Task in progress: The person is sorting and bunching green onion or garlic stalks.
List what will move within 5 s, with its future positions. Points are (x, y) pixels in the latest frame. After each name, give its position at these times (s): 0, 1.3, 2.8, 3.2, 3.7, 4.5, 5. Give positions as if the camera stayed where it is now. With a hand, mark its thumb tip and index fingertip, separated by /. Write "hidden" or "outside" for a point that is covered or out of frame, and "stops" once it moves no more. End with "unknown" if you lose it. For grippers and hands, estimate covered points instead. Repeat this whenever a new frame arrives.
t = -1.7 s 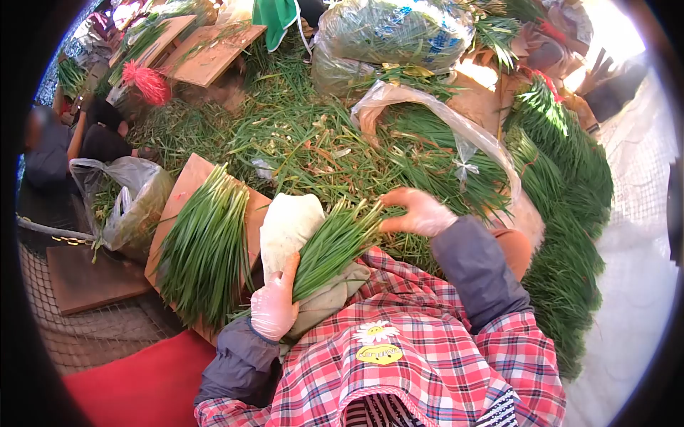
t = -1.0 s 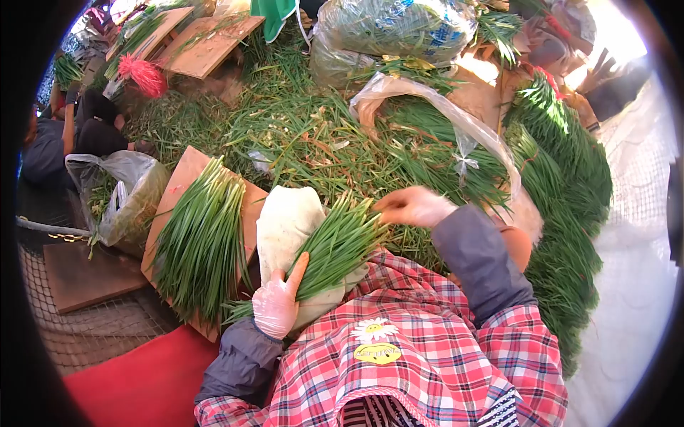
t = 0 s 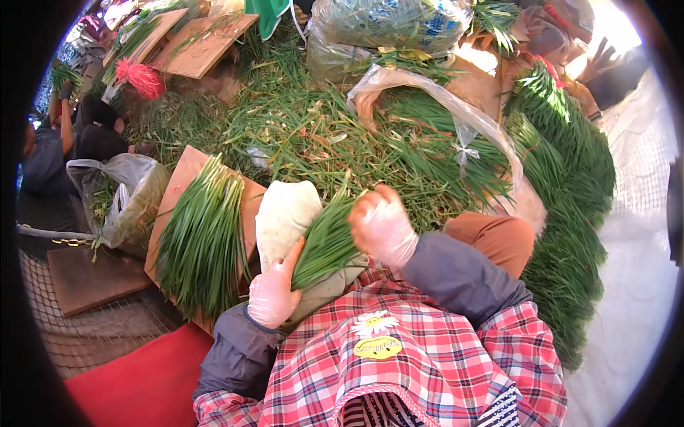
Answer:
bunch of trimmed green stalks: (324, 246) (327, 229) (345, 239) (353, 241) (341, 239) (342, 228) (340, 217)
left hand: (297, 291)/(300, 241) (304, 277)/(298, 235) (313, 287)/(315, 250) (330, 296)/(337, 245) (322, 297)/(321, 252) (331, 285)/(332, 248) (331, 283)/(336, 259)
right hand: (357, 232)/(357, 224) (367, 197)/(364, 172) (380, 208)/(374, 192) (392, 188)/(389, 177) (427, 162)/(430, 160) (447, 198)/(440, 201) (389, 189)/(400, 162)

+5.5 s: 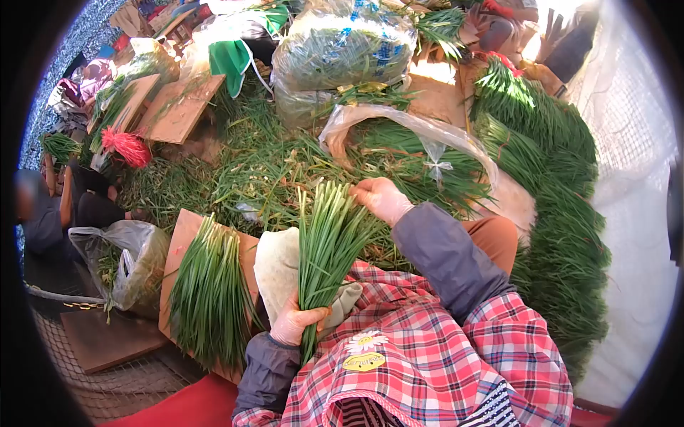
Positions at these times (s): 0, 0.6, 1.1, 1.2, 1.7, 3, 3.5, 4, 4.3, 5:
bunch of trimmed green stalks: (323, 254) (317, 250) (319, 251) (314, 240) (372, 211) (366, 274) (360, 278) (361, 284) (368, 279) (368, 278)
left hand: (326, 311)/(327, 295) (317, 311)/(325, 304) (326, 305)/(328, 289) (327, 294)/(327, 277) (374, 271)/(356, 217) (354, 244)/(363, 218) (359, 245)/(357, 214) (363, 253)/(367, 236) (367, 247)/(370, 213) (363, 238)/(350, 201)
right hand: (354, 190)/(353, 195) (371, 199)/(364, 192) (390, 199)/(388, 200) (378, 228)/(372, 225) (364, 199)/(356, 190) (352, 228)/(351, 217) (358, 214)/(367, 201) (390, 171)/(393, 166) (334, 218)/(323, 192) (351, 231)/(338, 213)

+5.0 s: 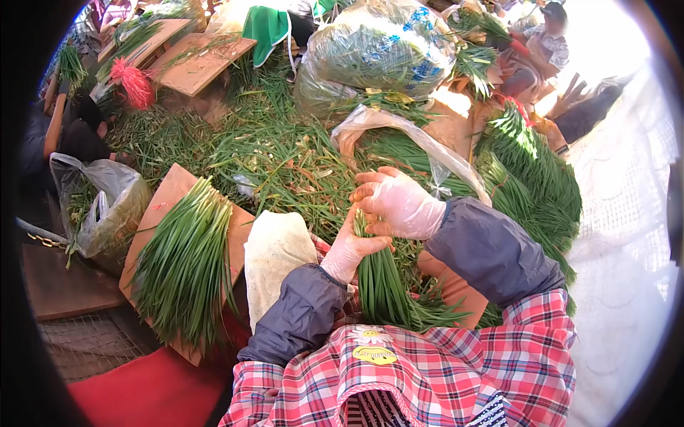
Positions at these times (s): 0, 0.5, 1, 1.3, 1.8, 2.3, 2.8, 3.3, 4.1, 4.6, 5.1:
bunch of trimmed green stalks: (381, 280) (379, 280) (373, 283) (382, 285) (373, 269) (357, 255) (288, 179) (307, 200) (356, 202) (320, 171) (199, 115)
left hand: (387, 239)/(376, 200) (388, 244)/(376, 201) (369, 260)/(366, 195) (369, 256)/(365, 205) (364, 242)/(344, 195) (344, 217)/(344, 203) (191, 160)/(190, 152) (207, 176)/(202, 158) (393, 251)/(404, 230) (332, 278)/(349, 255) (205, 251)/(182, 219)
right hand: (373, 229)/(364, 209) (377, 223)/(371, 213) (457, 170)/(464, 166) (352, 223)/(335, 190) (359, 278)/(357, 253) (350, 270)/(345, 241) (429, 221)/(426, 224) (411, 203)/(408, 178) (410, 248)/(348, 264) (339, 195)/(311, 184) (213, 156)/(212, 140)

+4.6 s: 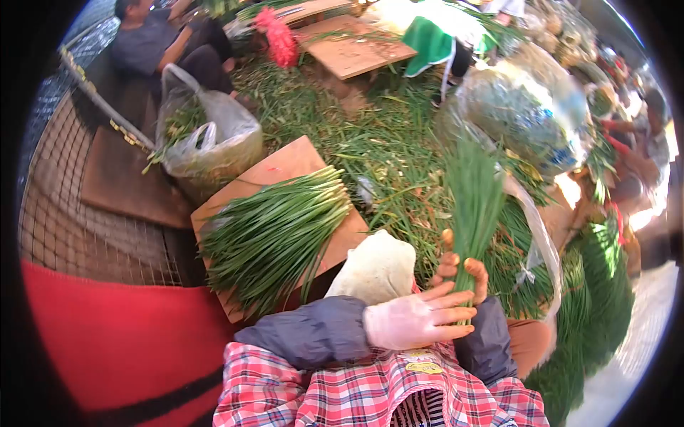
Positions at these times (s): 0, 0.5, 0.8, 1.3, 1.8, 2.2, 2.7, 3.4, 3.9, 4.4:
bunch of trimmed green stalks: (470, 235) (372, 117) (250, 207) (266, 198) hidden hidden hidden hidden hidden hidden
large stack of trimmed green stalks: (276, 233) (276, 233) (276, 233) (276, 233) (276, 233) (288, 222) (287, 224) stops
bunch of untrimmed green stalks: hidden hidden hidden hidden hidden hidden hidden (523, 261) (523, 261) (510, 256)
left hand: (434, 330)/(461, 320) (307, 237)/(301, 199) (309, 247)/(309, 222) (305, 233)/(290, 188) (308, 231)/(298, 180) (301, 220)/(296, 177) (309, 226)/(305, 182) (304, 242)/(293, 179) (309, 239)/(299, 182) (316, 248)/(304, 191)
right hand: (473, 262)/(450, 236) (371, 165)/(371, 145) (295, 200)/(278, 187) (318, 170)/(317, 155) (331, 162)/(332, 168) (341, 245)/(341, 242) (305, 252)/(308, 243) (501, 262)/(497, 252) (509, 255)/(511, 233) (491, 252)/(503, 233)

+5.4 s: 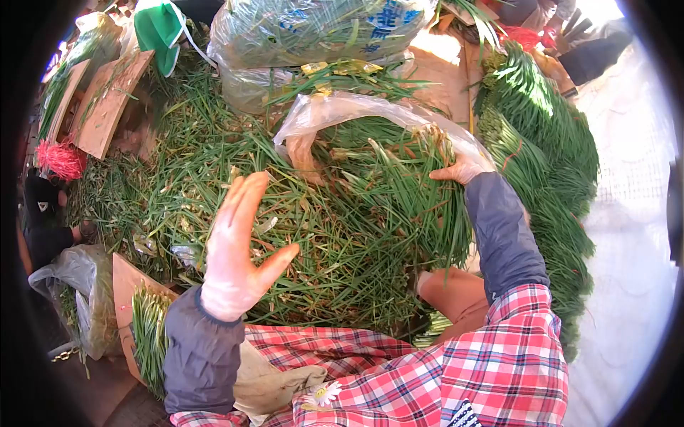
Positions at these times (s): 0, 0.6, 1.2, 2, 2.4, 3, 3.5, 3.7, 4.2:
bunch of untrimmed green stalks: (440, 192) (428, 255) (252, 397) (216, 401) (233, 397) (237, 418) outside outside (235, 420)
left hand: (287, 248)/(257, 180) (388, 349)/(348, 238) outside/(249, 407) outside/(218, 407) outside/(216, 407) outside/(212, 421) outside outside outside/(203, 421)
right hand: (432, 177)/(438, 137) (449, 215)/(437, 174) (343, 211)/(337, 212) (392, 246)/(372, 252) (269, 390)/(256, 368) (327, 352)/(315, 320) (320, 330)/(300, 278) (253, 385)/(233, 348) (317, 350)/(296, 306)

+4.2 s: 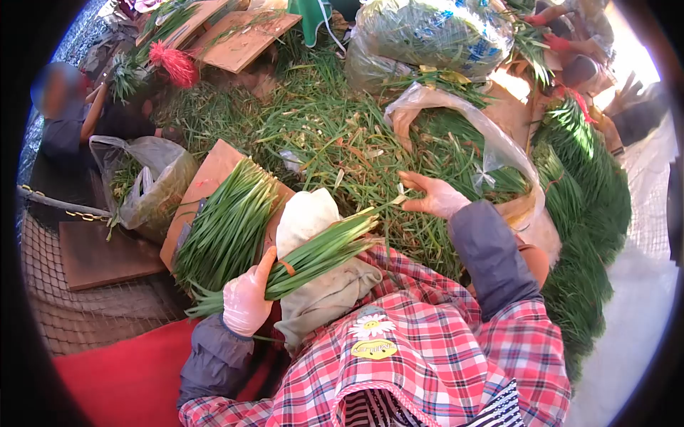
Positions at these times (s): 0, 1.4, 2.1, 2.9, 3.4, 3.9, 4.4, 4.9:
bunch of untrimmed green stalks: (302, 263) (293, 259) (315, 248) (322, 246) (285, 254) (301, 254) (291, 240) (315, 242)
left hand: (270, 287)/(271, 250) (273, 276)/(274, 232) (304, 293)/(295, 253) (304, 298)/(302, 262) (268, 304)/(263, 269) (276, 293)/(277, 258) (278, 294)/(275, 256) (304, 291)/(304, 255)
right hand: (407, 210)/(401, 179) (337, 248)/(341, 228) (383, 207)/(372, 205) (381, 204)/(376, 192) (451, 195)/(453, 190) (356, 205)/(350, 198) (420, 175)/(424, 152) (379, 184)/(377, 177)

